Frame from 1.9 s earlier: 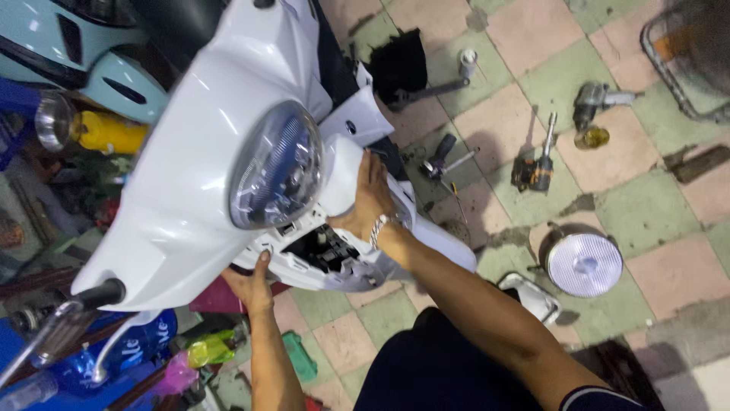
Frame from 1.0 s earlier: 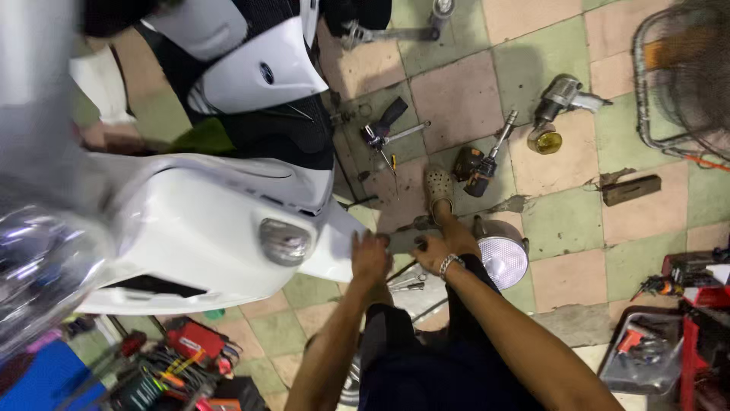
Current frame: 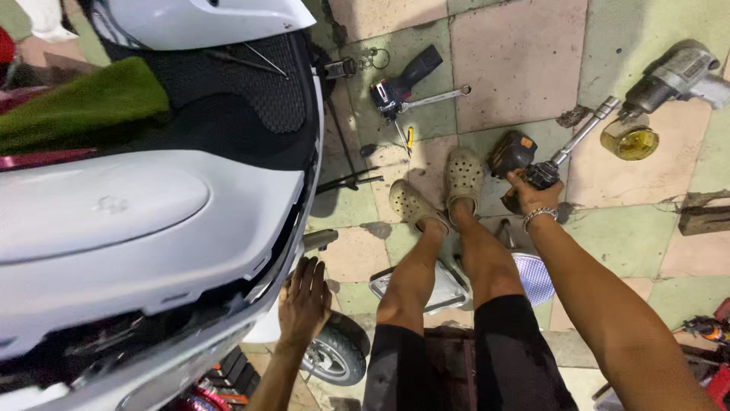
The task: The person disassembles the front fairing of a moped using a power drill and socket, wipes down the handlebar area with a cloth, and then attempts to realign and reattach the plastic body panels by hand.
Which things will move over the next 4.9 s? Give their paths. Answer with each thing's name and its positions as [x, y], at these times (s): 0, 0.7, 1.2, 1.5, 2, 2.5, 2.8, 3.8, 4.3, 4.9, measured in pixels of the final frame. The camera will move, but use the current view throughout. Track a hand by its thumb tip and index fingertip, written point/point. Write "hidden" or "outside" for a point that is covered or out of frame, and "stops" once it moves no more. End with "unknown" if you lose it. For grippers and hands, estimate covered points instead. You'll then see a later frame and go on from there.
white front fairing with turn signal: [154, 368] [154, 368] [154, 368] [284, 236] [285, 237] [292, 240] [292, 245] [283, 228] [283, 227] [265, 258]
black and orange impact driver with socket: [532, 171] [588, 46] [546, 45] stops
left hand: [325, 283]/[319, 263] [345, 208]/[329, 207] [359, 179]/[358, 168] [343, 166]/[313, 151] [312, 140]/[294, 150] [318, 136]/[301, 142] [317, 140]/[299, 151] [324, 121]/[302, 128] [320, 113]/[293, 129] [319, 185]/[291, 197]
right hand: [508, 177]/[551, 178] [582, 80]/[618, 48] [488, 37]/outside [369, 101]/[348, 76] [318, 70]/[307, 84] [327, 75]/[318, 47] [325, 83]/[315, 50] [317, 63]/[297, 73] [313, 68]/[303, 40] [304, 155]/[285, 149]

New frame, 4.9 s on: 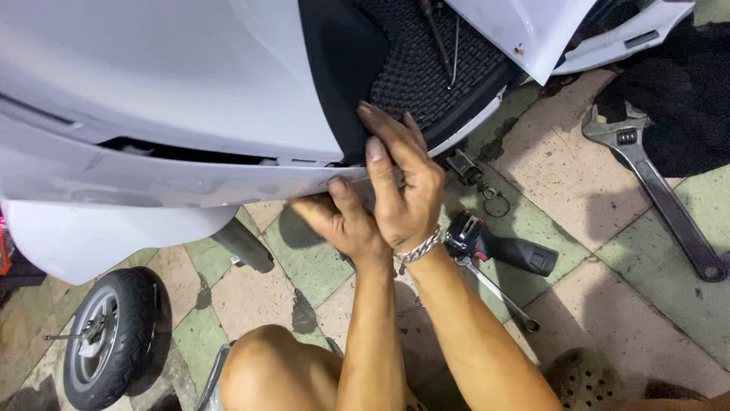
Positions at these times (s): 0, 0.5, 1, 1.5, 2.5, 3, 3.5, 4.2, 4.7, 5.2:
white front fairing with turn signal: [182, 183] [159, 175] [196, 170] [186, 188] [125, 164] [118, 152] [228, 233] [198, 230] [112, 181] [112, 181]
white plastic cover with oval hole: [530, 29] [530, 29] [530, 29] [530, 29] [530, 29] [530, 29] [530, 29] [530, 29] [530, 29] outside
left hand: [337, 195]/[295, 170] [333, 183]/[290, 160] [390, 157]/[329, 146] [304, 237]/[320, 188] [166, 200]/[98, 220] [324, 141]/[225, 166] [416, 205]/[415, 198] [447, 136]/[453, 129] [457, 211]/[462, 211] [526, 202]/[520, 188]
right hand: [375, 143]/[367, 114] [368, 140]/[368, 115] [486, 131]/[511, 122] [480, 130]/[490, 112] [339, 184]/[365, 104] [338, 157]/[357, 105] [407, 161]/[460, 105] [444, 165]/[543, 120] [451, 242]/[467, 217] [550, 13]/[558, 40]

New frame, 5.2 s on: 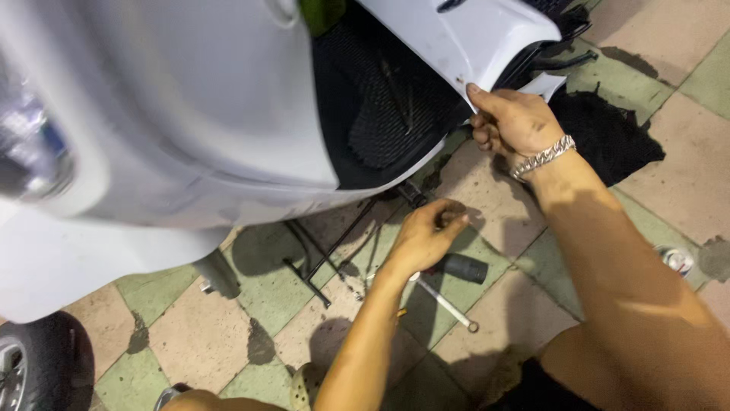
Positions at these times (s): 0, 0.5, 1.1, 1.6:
white plastic cover with oval hole: [468, 40] outside [446, 51] [469, 79]
left hand: [466, 220]/[461, 210] [433, 107]/[423, 89] [438, 186]/[432, 171] [389, 226]/[388, 221]
right hand: [475, 89]/[479, 105] outside [472, 60]/[468, 82] [394, 221]/[394, 229]

